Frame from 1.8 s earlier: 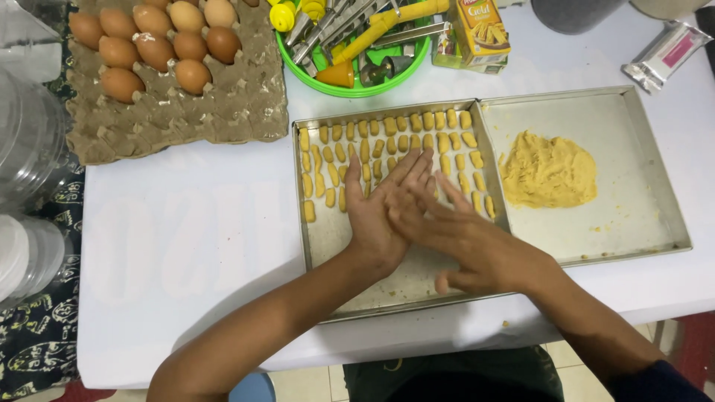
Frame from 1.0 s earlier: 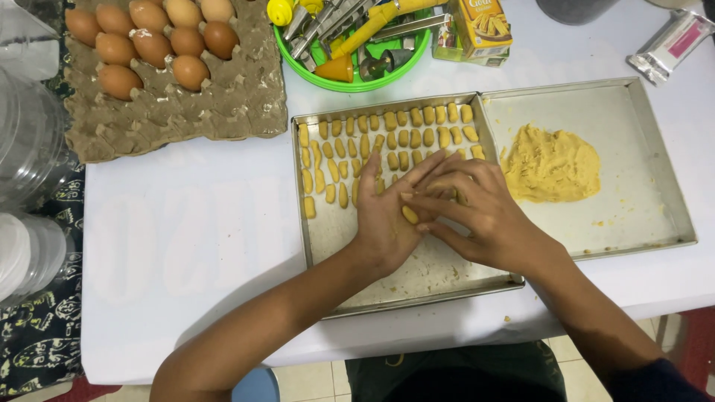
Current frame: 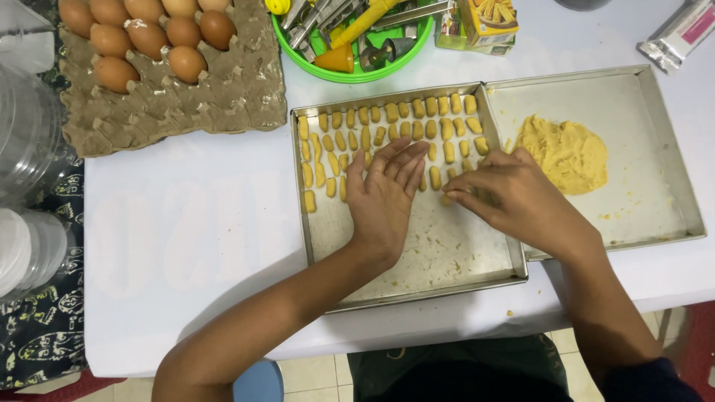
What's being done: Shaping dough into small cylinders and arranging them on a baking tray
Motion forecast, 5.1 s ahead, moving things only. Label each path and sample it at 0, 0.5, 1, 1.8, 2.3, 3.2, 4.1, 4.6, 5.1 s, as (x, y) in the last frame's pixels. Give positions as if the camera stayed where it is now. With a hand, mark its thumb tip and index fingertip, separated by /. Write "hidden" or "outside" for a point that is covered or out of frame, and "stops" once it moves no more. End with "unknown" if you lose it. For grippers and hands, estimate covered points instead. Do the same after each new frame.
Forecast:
small yellow dough piece: hidden hidden hidden hidden hidden hidden (470, 169) (409, 186) (407, 210)
left hand: (356, 150)/(406, 137) (352, 148)/(405, 136) (355, 148)/(403, 141) (356, 149)/(404, 141) (358, 148)/(406, 142) (357, 146)/(405, 142) (366, 147)/(419, 141) (375, 141)/(447, 148) (365, 144)/(440, 140)
right hand: (451, 197)/(450, 193) (452, 198)/(449, 189) (452, 205)/(448, 184) (522, 183)/(524, 142) (512, 180)/(503, 145) (514, 176)/(507, 161) (480, 180)/(477, 163) (419, 209)/(411, 198) (427, 282)/(404, 231)

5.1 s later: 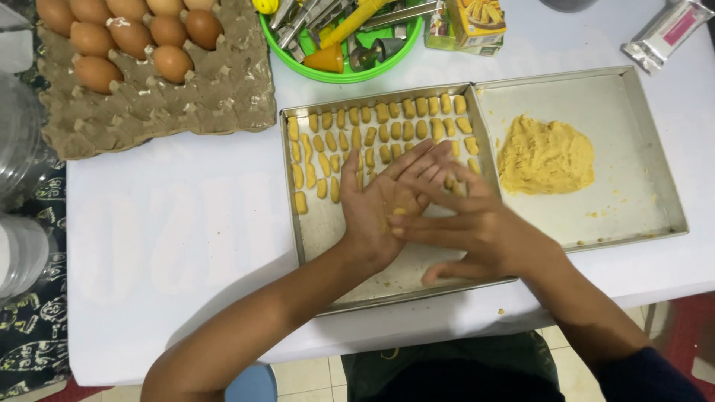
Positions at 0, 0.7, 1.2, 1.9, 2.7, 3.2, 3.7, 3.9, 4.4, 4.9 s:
small yellow dough piece: (399, 212) hidden hidden hidden (389, 210) (403, 210) (424, 198) stops
left hand: (355, 146)/(431, 142) (353, 144)/(431, 139) (354, 145)/(432, 140) (354, 149)/(419, 135) (353, 146)/(432, 136) (357, 146)/(427, 133) (327, 153)/(378, 134) stops
right hand: (419, 284)/(396, 233) (441, 284)/(401, 231) (411, 283)/(389, 194) (407, 279)/(384, 208) (412, 221)/(405, 185) (407, 217)/(404, 204) (422, 197)/(422, 188) (418, 199)/(420, 192) (422, 205)/(424, 188) (425, 211)/(426, 187)

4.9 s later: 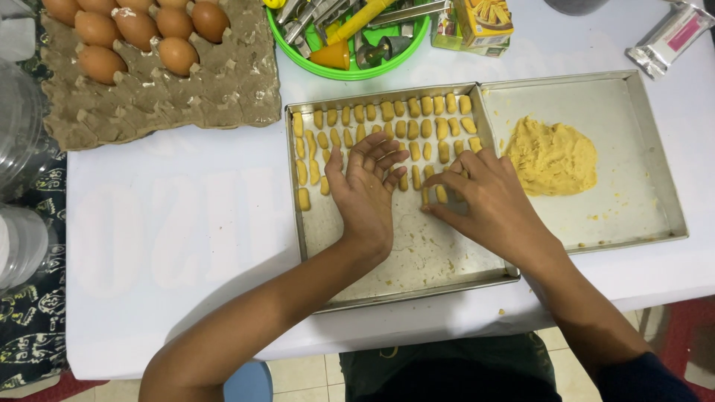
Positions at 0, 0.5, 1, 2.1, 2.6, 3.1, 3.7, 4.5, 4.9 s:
small yellow dough piece: hidden hidden hidden hidden (507, 165) (523, 140) (434, 186) (403, 208) (404, 206)
left hand: (330, 149)/(382, 135) (330, 149)/(383, 134) (331, 147)/(382, 134) (334, 149)/(383, 137) (336, 147)/(386, 138) (337, 147)/(386, 138) (351, 142)/(421, 135) (380, 143)/(441, 137) (395, 147)/(446, 136)
right hand: (428, 209)/(429, 185) (430, 207)/(428, 182) (429, 207)/(428, 180) (510, 185)/(517, 147) (513, 176)/(508, 158) (527, 149)/(522, 135) (445, 193)/(449, 178) (427, 282)/(399, 231) (460, 254)/(417, 200)

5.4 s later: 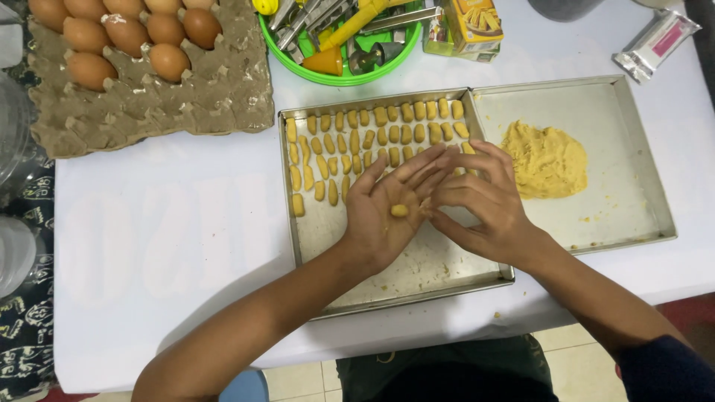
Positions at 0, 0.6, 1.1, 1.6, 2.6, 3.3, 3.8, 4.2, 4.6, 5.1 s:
left hand: (390, 153)/(442, 146) (390, 153)/(446, 147) (381, 152)/(449, 147) (380, 153)/(443, 150) (379, 149)/(443, 149) (376, 149)/(443, 148) (375, 149)/(444, 147) (373, 149)/(442, 148) (370, 146)/(438, 146) (368, 152)/(418, 139)
right hand: (426, 208)/(435, 207) (417, 209)/(418, 207) (417, 205)/(412, 212) (417, 236)/(409, 209) (462, 284)/(403, 234) (425, 211)/(427, 172) (419, 208)/(414, 192) (413, 207)/(410, 198) (407, 268)/(385, 212) (412, 292)/(380, 201)

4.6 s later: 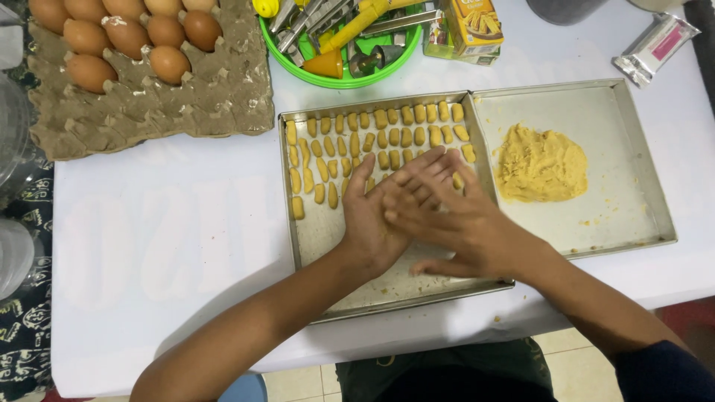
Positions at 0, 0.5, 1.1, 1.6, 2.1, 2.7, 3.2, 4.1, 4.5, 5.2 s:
small yellow dough piece: hidden hidden hidden hidden (392, 190) (394, 209) (403, 218) (409, 210) stops
left hand: (372, 151)/(441, 151) (370, 157)/(421, 144) (367, 154)/(421, 142) (365, 154)/(423, 144) (364, 152)/(421, 141) (372, 152)/(429, 146) (357, 153)/(418, 135) (334, 164)/(371, 139) stops
right hand: (409, 274)/(387, 218) (414, 298)/(382, 206) (417, 305)/(384, 214) (414, 293)/(388, 202) (412, 273)/(393, 186) (417, 216)/(408, 172) (403, 226)/(403, 210) (408, 205)/(411, 198) (411, 207)/(411, 193) (411, 220)/(412, 196)

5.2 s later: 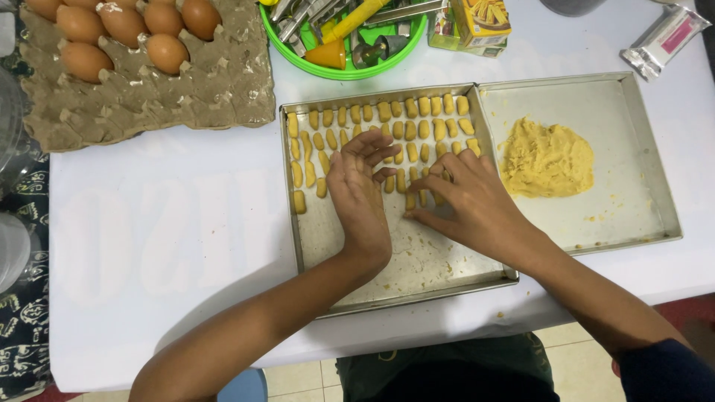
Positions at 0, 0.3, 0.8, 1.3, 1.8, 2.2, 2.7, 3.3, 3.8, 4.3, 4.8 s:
small yellow dough piece: hidden hidden hidden hidden hidden hidden hidden (518, 184) (444, 192) (424, 195) (405, 198)
left hand: (333, 155)/(377, 133) (333, 156)/(380, 132) (334, 158)/(379, 130) (333, 155)/(377, 128) (336, 156)/(379, 132) (335, 156)/(380, 131) (336, 156)/(380, 133) (336, 153)/(381, 132) (364, 143)/(417, 145) (379, 145)/(448, 151) (376, 144)/(448, 148)
right hand: (412, 215)/(413, 190) (415, 213)/(415, 192) (421, 212)/(412, 208) (423, 215)/(418, 207) (513, 198)/(500, 159) (519, 187)/(513, 162) (514, 181)/(511, 172) (532, 192)/(523, 179) (453, 204)/(452, 188) (410, 233)/(399, 216) (416, 240)/(407, 194)

